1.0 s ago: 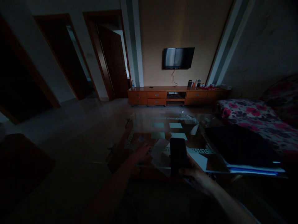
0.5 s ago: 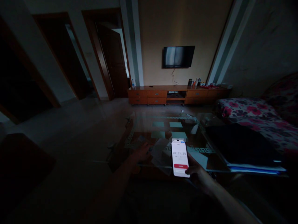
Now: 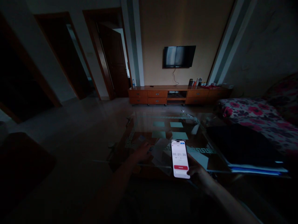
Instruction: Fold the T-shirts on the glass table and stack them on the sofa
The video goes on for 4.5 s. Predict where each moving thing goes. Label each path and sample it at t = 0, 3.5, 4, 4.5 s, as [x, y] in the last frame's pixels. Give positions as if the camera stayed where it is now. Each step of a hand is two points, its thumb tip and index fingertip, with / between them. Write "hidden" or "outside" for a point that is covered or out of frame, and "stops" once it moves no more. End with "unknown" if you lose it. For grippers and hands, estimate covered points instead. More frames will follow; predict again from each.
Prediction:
black T-shirt: [242, 145] [242, 145] [242, 145] [229, 133]
left hand: [150, 154]/[154, 147] [153, 150]/[156, 143] [150, 139]/[153, 138] [159, 132]/[161, 131]

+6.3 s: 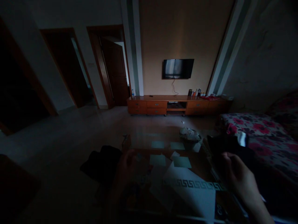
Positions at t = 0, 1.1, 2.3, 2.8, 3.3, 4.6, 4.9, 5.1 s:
black T-shirt with white label: [235, 154] [108, 155] [102, 160] hidden hidden hidden hidden hidden
black T-shirt: hidden hidden [147, 181] [111, 153] [126, 154] stops
grey T-shirt: hidden hidden [248, 184] [254, 187] [272, 177] [103, 136] [105, 151] [107, 151]
blue T-shirt: hidden outside outside outside outside outside outside [257, 190]
left hand: [134, 158]/[134, 153] [114, 163]/[112, 159] [132, 160]/[136, 155] [113, 164]/[108, 160] [135, 158]/[135, 155] [112, 155]/[111, 154] [116, 159]/[115, 159] [116, 161]/[112, 163]

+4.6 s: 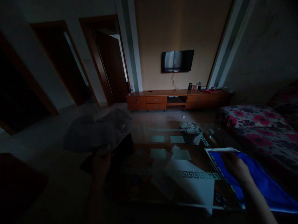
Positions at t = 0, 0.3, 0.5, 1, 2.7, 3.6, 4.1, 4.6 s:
grey T-shirt: [99, 132] [103, 147] [105, 147] [107, 150] [107, 150] hidden hidden hidden
blue T-shirt: [254, 180] [254, 180] [258, 182] [253, 178] [107, 142] stops
white T-shirt with dark print: hidden hidden hidden [269, 197] [269, 197] [247, 177] hidden hidden
left hand: [112, 151]/[111, 150] [117, 154]/[116, 154] [117, 156]/[113, 158] [116, 155]/[110, 154] [102, 155]/[103, 155] [118, 154]/[117, 157] [125, 154]/[124, 158] [135, 158]/[135, 161]
right hand: [221, 155]/[222, 156] [235, 175]/[234, 176] [236, 173]/[238, 175] [235, 165]/[240, 169] [222, 163]/[224, 163] [231, 170]/[234, 172] unknown

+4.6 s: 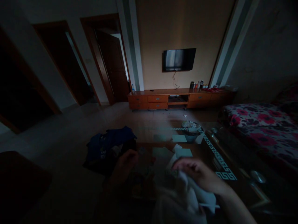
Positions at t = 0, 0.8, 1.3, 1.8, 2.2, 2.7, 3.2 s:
white T-shirt with dark print: hidden [167, 170] [173, 175] [176, 175] [171, 175] [173, 176] [179, 171]
left hand: [137, 156]/[137, 159] [157, 155]/[159, 152] [162, 168]/[158, 151] unknown

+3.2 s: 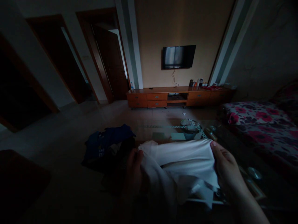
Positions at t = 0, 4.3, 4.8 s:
white T-shirt with dark print: [177, 169] [213, 221] [184, 169]
left hand: [142, 151]/[141, 156] [80, 168]/[84, 149] unknown
right hand: [208, 143]/[203, 144] outside unknown

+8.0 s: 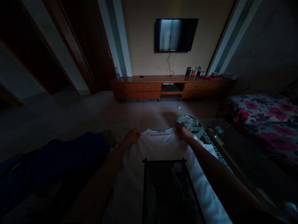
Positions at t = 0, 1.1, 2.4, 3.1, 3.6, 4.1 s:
white T-shirt with dark print: [168, 185] [175, 193] [180, 211] [181, 214] [179, 209] [177, 215]
left hand: [140, 134]/[140, 135] [151, 150]/[150, 140] [115, 164]/[113, 158] [115, 176]/[122, 149] unknown
right hand: [177, 130]/[177, 129] [189, 147]/[194, 138] [192, 159]/[196, 149] [192, 159]/[196, 149] [193, 160]/[197, 150] [189, 161]/[195, 151]

